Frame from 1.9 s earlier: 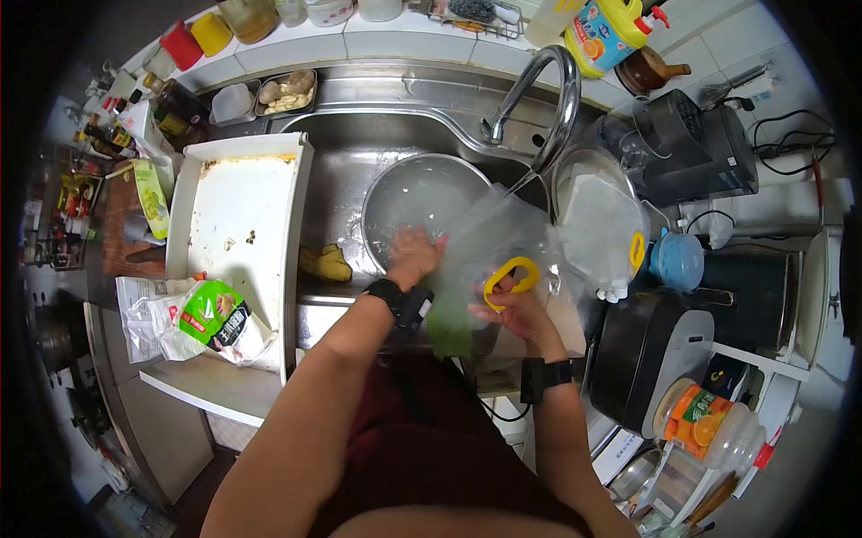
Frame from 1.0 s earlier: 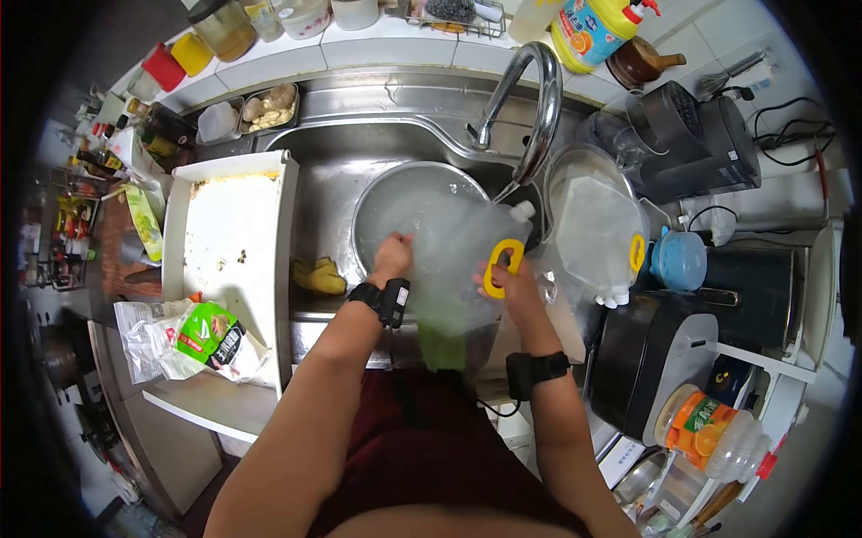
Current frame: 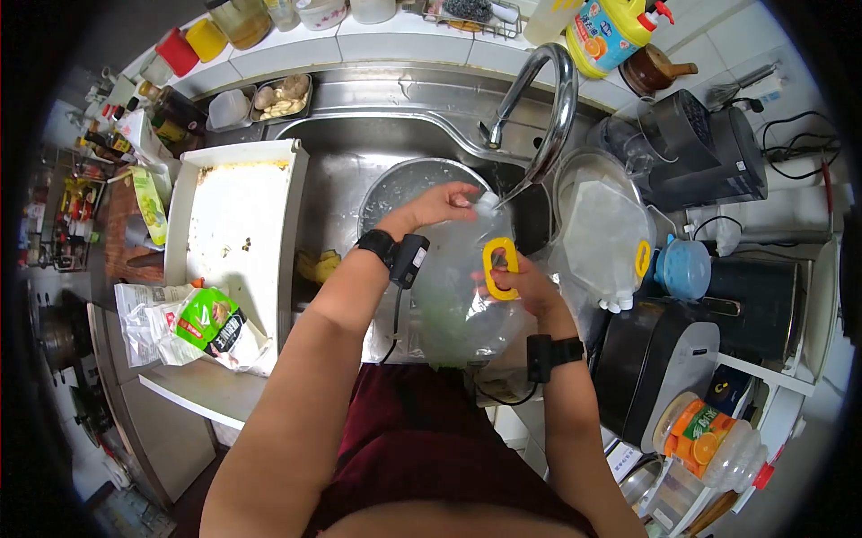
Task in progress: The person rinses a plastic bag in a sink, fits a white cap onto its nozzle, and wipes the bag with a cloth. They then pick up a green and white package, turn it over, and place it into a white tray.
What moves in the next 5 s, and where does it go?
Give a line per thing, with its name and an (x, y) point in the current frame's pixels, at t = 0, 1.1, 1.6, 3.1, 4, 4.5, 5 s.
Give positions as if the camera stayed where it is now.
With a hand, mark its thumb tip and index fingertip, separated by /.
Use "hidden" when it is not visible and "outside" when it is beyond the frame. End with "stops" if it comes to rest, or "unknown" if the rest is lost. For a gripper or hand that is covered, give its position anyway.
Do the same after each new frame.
clear plastic spout bag with yellow handle: (461, 280) (456, 252) (466, 246) (485, 210) (456, 219) (465, 212) (469, 209)
small white screw cap: (489, 200) (515, 192) (518, 184) (481, 141) hidden hidden hidden
left hand: (474, 209)/(474, 204) (488, 237)/(477, 214) (455, 231)/(447, 228) (458, 190)/(477, 186) (444, 247)/(447, 228) (436, 226)/(471, 224) (434, 226)/(463, 218)
right hand: (495, 277)/(491, 254) (500, 256)/(498, 238) (496, 255)/(498, 237) (474, 226)/(493, 200) (500, 235)/(510, 230) (462, 230)/(478, 212) (443, 248)/(459, 223)

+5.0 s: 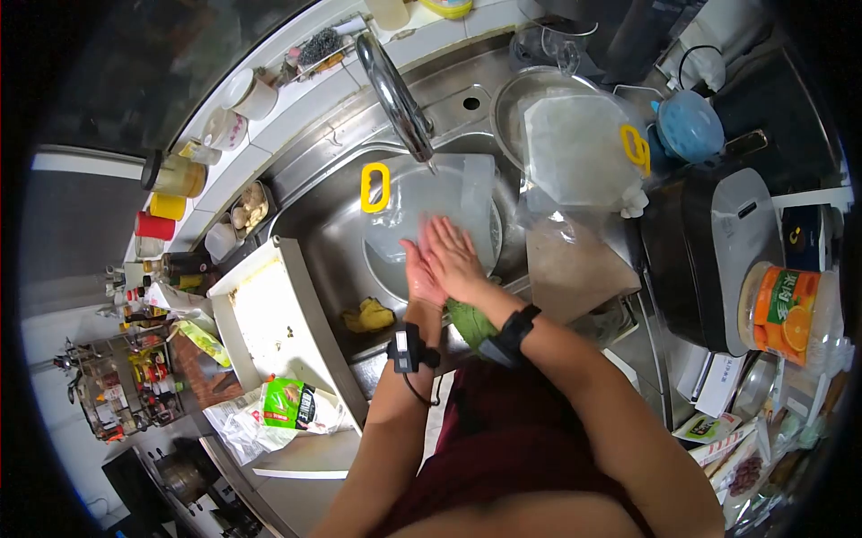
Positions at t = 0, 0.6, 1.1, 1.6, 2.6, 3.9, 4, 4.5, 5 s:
clear plastic spout bag with yellow handle: (431, 206) (433, 220) (427, 219) (422, 218) (409, 215) (424, 216) (428, 214) (418, 218) (409, 251)
small white screw cap: hidden hidden hidden hidden hidden (498, 178) (502, 173) (454, 182) hidden
left hand: (404, 240)/(431, 217) (441, 265)/(439, 246) (432, 264)/(428, 243) (419, 262)/(417, 260) (389, 257)/(392, 258) (407, 247)/(399, 244) (409, 248)/(397, 250) (453, 249)/(436, 231) (458, 315)/(444, 296)
right hand: (430, 252)/(434, 222) (483, 220)/(491, 204) (480, 215)/(490, 198) (473, 224)/(474, 217) (479, 198)/(472, 199) (468, 226)/(468, 214) (469, 223)/(469, 210) (459, 252)/(449, 234) (464, 291)/(455, 275)

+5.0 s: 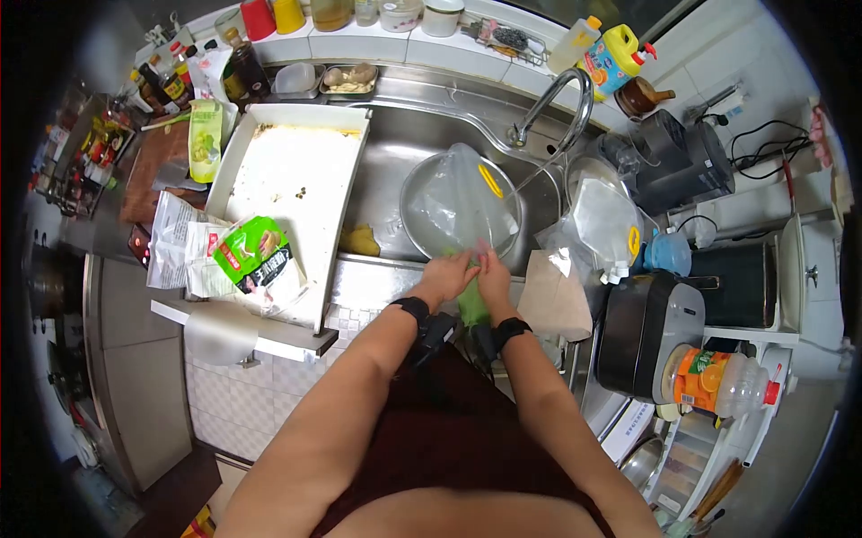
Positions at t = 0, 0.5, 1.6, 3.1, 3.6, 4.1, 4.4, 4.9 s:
clear plastic spout bag with yellow handle: (467, 202) (460, 199) (487, 178) (521, 207) (520, 208) (527, 208) stops
small white screw cap: hidden hidden (513, 185) (553, 181) stops
left hand: (476, 269)/(468, 251) (475, 265)/(469, 251) (500, 204)/(464, 168) (532, 195)/(537, 168) stops
right hand: (482, 258)/(483, 243) (482, 251)/(482, 249) (520, 181)/(511, 188) (547, 188)/(554, 173) (537, 193)/(543, 178) (544, 194)/(549, 180) stops

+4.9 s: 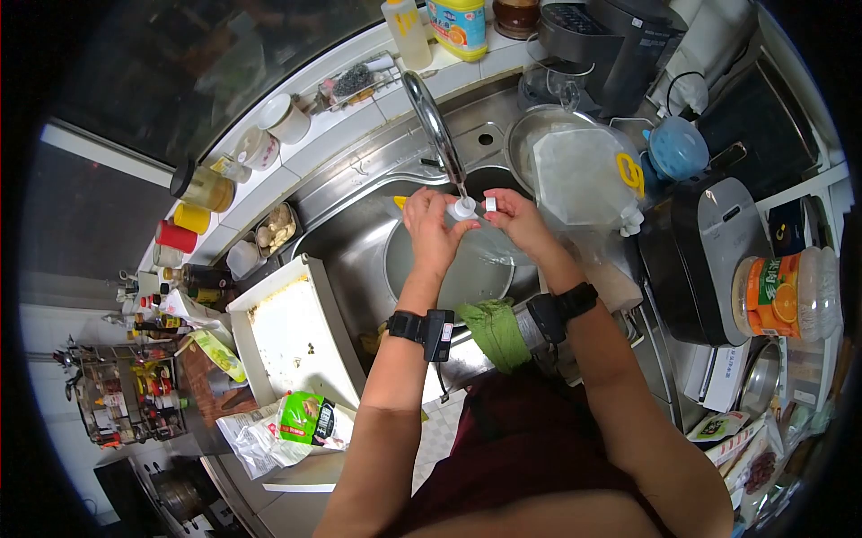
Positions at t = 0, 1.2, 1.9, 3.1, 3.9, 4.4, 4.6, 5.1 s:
clear plastic spout bag with yellow handle: (477, 247) (476, 246) (477, 247) (470, 248) (465, 241) (455, 269) (446, 286) (426, 334)
small white screw cap: (490, 204) (491, 204) (492, 203) (495, 210) (490, 202) (483, 231) (476, 231) (425, 300)
left hand: (475, 226)/(454, 201) (477, 224)/(453, 200) (477, 224)/(454, 200) (473, 224)/(456, 199) (443, 166)/(428, 138) (450, 248)/(445, 231) (440, 264)/(433, 252) (425, 303)/(416, 293)
right hand: (490, 217)/(485, 196) (490, 216)/(485, 196) (490, 215)/(485, 195) (467, 220)/(472, 204) (463, 212)/(470, 199) (462, 244)/(460, 228) (467, 243)/(462, 217) (433, 308)/(413, 293)

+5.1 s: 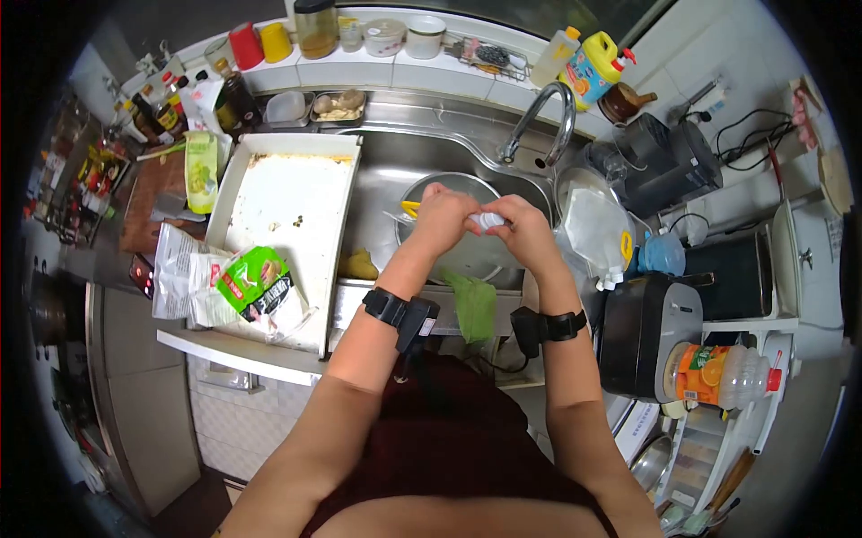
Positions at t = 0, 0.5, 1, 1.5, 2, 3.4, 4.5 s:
clear plastic spout bag with yellow handle: (466, 250) (455, 250) (449, 257) (457, 262) (458, 261) (467, 203) (465, 215)
small white screw cap: (493, 221) (485, 221) (478, 231) (476, 235) (487, 230) (546, 185) (546, 247)
left hand: (479, 227)/(477, 215) (472, 235)/(468, 222) (471, 244)/(468, 230) (472, 245)/(468, 234) (475, 246)/(469, 231) (390, 201)/(384, 212) (390, 192)/(394, 194)
right hand: (493, 230)/(489, 209) (489, 230)/(489, 209) (488, 237)/(474, 220) (471, 241)/(477, 225) (477, 230)/(483, 199) (530, 201)/(522, 196) (540, 244)/(524, 241)

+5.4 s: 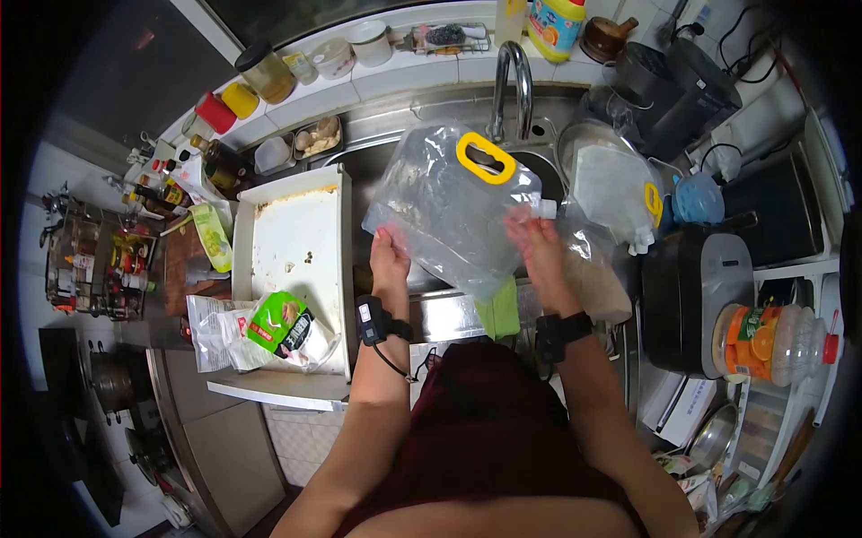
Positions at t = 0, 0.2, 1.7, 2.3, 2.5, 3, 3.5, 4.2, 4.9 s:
clear plastic spout bag with yellow handle: (454, 208) (458, 204) (453, 191) (442, 189) (444, 177) (436, 173) (429, 173) (430, 187) (429, 190)
small white screw cap: (548, 208) (553, 205) (546, 203) (530, 202) (528, 200) (520, 201) (510, 199) (509, 216) (506, 206)
left hand: (380, 228)/(385, 225) (377, 211)/(384, 210) (377, 192)/(386, 181) (374, 200)/(371, 194) (377, 187)/(372, 183) (361, 186)/(359, 186) (359, 184)/(356, 189) (400, 181)/(404, 175) (381, 203)/(389, 202)
right hand: (531, 217)/(523, 208) (537, 212)/(528, 206) (542, 206)/(523, 202) (539, 198)/(516, 204) (540, 198)/(515, 206) (527, 198)/(511, 203) (517, 194)/(504, 202) (518, 205)/(511, 220) (506, 208)/(502, 199)

